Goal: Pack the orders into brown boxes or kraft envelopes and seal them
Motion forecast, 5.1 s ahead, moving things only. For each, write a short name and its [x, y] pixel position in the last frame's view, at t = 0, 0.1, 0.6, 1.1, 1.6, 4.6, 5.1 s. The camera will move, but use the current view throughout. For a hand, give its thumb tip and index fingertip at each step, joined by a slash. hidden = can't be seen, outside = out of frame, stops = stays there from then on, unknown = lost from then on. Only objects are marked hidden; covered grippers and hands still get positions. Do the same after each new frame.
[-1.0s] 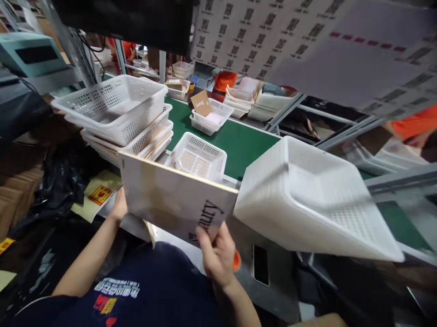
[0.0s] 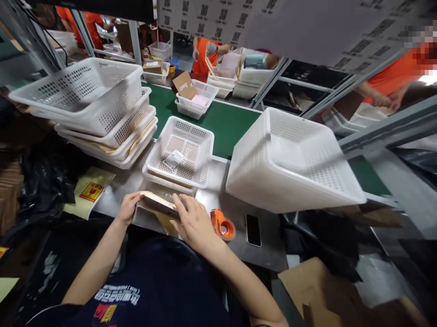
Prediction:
kraft padded envelope: [164, 219] [163, 216] [149, 188] [180, 214] [176, 211] [150, 205] [149, 204]
left hand: [146, 194]/[150, 195] [147, 195]/[150, 195] [162, 191]/[166, 194] [173, 198]/[174, 205] [162, 188]/[163, 194] [103, 240]/[92, 231] [167, 231]/[169, 216]
right hand: [173, 219]/[173, 196] [169, 223]/[174, 196] [185, 214]/[179, 209] [194, 214]/[189, 209] [197, 215]/[188, 215] [187, 206]/[177, 202] [180, 210]/[175, 211]

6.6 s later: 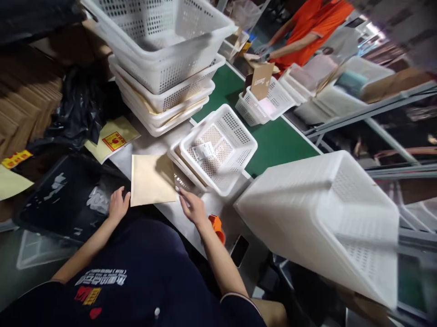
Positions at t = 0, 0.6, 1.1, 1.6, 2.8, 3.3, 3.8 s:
white shipping label: [204, 151] [212, 147] [221, 144] [194, 213] [157, 188] stops
left hand: [132, 193]/[131, 189] [161, 196]/[164, 183] [164, 175]/[166, 171] [191, 198]/[184, 197] [155, 208]/[148, 210] [132, 218]/[127, 221] [95, 188]/[93, 195]

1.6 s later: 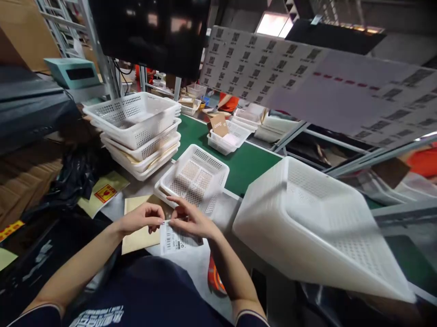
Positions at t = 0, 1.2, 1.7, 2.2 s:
white shipping label: [175, 238] [148, 231] stops
left hand: [166, 220]/[162, 222] [146, 252]/[139, 258] [123, 275]/[116, 279] [83, 244]/[80, 253]
right hand: [170, 222]/[166, 197] [151, 214]/[152, 217] [137, 229]/[139, 217] unknown

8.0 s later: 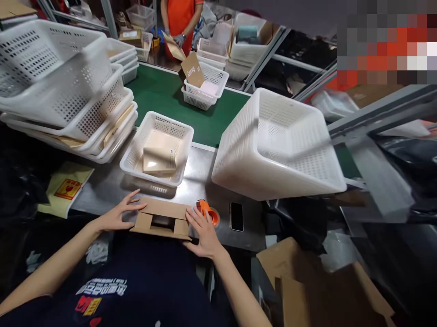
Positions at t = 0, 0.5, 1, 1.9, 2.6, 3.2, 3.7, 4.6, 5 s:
brown cardboard box: [163, 220] [163, 218] [162, 217] [147, 209] [149, 207] [154, 213] [154, 213] [164, 217] [139, 213]
orange tape dispenser: [208, 214] [208, 214] [209, 210] [164, 215] [163, 214] [165, 215] [164, 214] [211, 234] [183, 228]
left hand: [135, 221]/[144, 206] [145, 210]/[146, 205] [146, 208]/[149, 202] [142, 200]/[142, 200] [147, 203]/[149, 210] [134, 203]/[132, 209] [132, 210]/[143, 200] [147, 218]/[149, 198] [157, 237]/[163, 212]
right hand: [186, 241]/[185, 214] [196, 220]/[196, 211] [208, 218]/[207, 215] [164, 227]/[167, 221] [165, 227]/[170, 221] [167, 227]/[174, 223] [165, 225]/[172, 222] [212, 241]/[218, 240] [186, 238]/[185, 233]

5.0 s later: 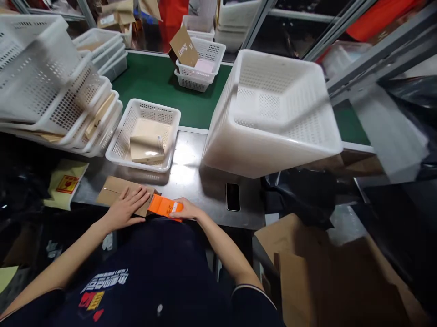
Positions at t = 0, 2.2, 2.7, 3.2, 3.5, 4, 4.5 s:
brown cardboard box: [126, 197] [89, 200] [94, 197] [120, 189] [120, 184] [150, 199] [155, 200]
orange tape dispenser: [166, 207] hidden [192, 194] stops
cream product box: [147, 149] hidden [134, 165] [137, 169] [141, 171] [155, 198] [158, 199]
left hand: [146, 218]/[151, 195] [103, 194]/[92, 171] [51, 197]/[70, 191] [85, 185]/[99, 177] [94, 187]/[109, 177] [125, 194]/[134, 188] [143, 198]/[141, 181]

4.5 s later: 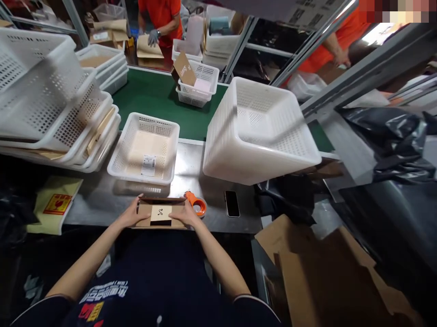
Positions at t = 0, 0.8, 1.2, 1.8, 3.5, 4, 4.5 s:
orange tape dispenser: [196, 204] [196, 204] [193, 203] [189, 207] hidden [162, 218] hidden
left hand: [149, 214]/[145, 195] [142, 217]/[142, 212] [143, 210]/[135, 199] [145, 210]/[149, 202] [139, 211]/[140, 210] [136, 213]/[144, 206] [148, 225]/[152, 203]

